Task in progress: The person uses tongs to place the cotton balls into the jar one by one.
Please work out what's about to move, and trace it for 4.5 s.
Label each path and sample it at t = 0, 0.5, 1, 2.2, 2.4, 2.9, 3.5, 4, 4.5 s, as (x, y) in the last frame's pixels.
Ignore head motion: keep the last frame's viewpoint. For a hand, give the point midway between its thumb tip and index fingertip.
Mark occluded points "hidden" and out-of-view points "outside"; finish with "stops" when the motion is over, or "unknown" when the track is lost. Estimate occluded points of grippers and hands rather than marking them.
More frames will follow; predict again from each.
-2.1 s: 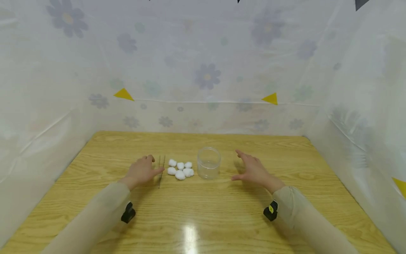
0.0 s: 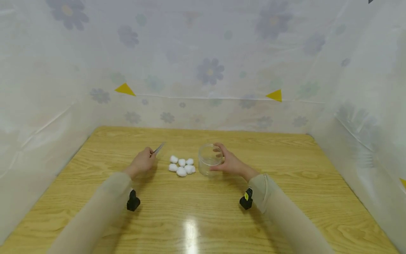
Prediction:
metal tweezers: (155, 152) (156, 151) (157, 154) (159, 160) (158, 160) (156, 159) (157, 155) (161, 150) (165, 147)
white cotton ball: (174, 159) (174, 159) (174, 159) (174, 160) (173, 160) (172, 159) (173, 154) (178, 148) (183, 146)
left hand: (157, 155) (157, 154) (158, 157) (158, 163) (158, 163) (157, 162) (156, 158) (161, 153) (165, 150)

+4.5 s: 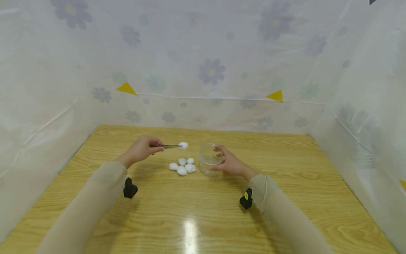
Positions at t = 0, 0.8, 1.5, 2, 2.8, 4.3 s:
metal tweezers: (166, 146) (179, 143) (190, 144) (193, 145) (195, 147) (172, 152)
white cotton ball: (183, 145) (198, 143) (208, 144) (210, 146) (211, 157) (211, 157)
left hand: (166, 149) (180, 146) (190, 146) (193, 148) (195, 150) (173, 154)

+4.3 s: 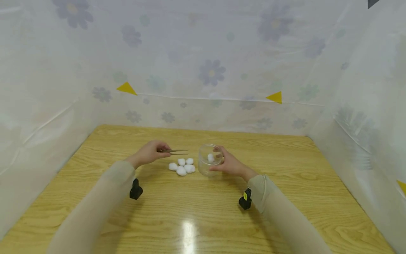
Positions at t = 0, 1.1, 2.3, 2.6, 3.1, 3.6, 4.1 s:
metal tweezers: (172, 152) (158, 163) (158, 166) (157, 164) (157, 160) (159, 158) (164, 152)
white cotton ball: (173, 167) (173, 167) (173, 166) (172, 165) (172, 160) (175, 157) (181, 151)
left hand: (173, 154) (158, 165) (157, 168) (157, 167) (156, 163) (159, 160) (164, 155)

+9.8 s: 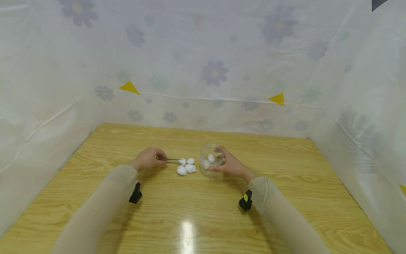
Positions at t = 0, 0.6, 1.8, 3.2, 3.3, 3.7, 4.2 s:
metal tweezers: (171, 160) (170, 161) (164, 153) (175, 146) (176, 146) (180, 146) (187, 146)
white cotton ball: (182, 162) (182, 162) (179, 154) (192, 146) (193, 146) (197, 146) (204, 146)
left hand: (168, 162) (167, 163) (164, 156) (175, 150) (176, 149) (180, 148) (187, 149)

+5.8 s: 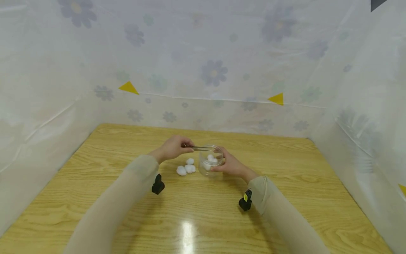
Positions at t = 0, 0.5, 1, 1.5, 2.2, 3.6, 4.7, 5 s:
metal tweezers: (197, 148) (192, 148) (184, 148) (177, 152) (169, 157) (168, 165) (167, 161) (166, 159)
left hand: (196, 150) (192, 149) (183, 151) (176, 154) (168, 159) (166, 167) (164, 164) (165, 162)

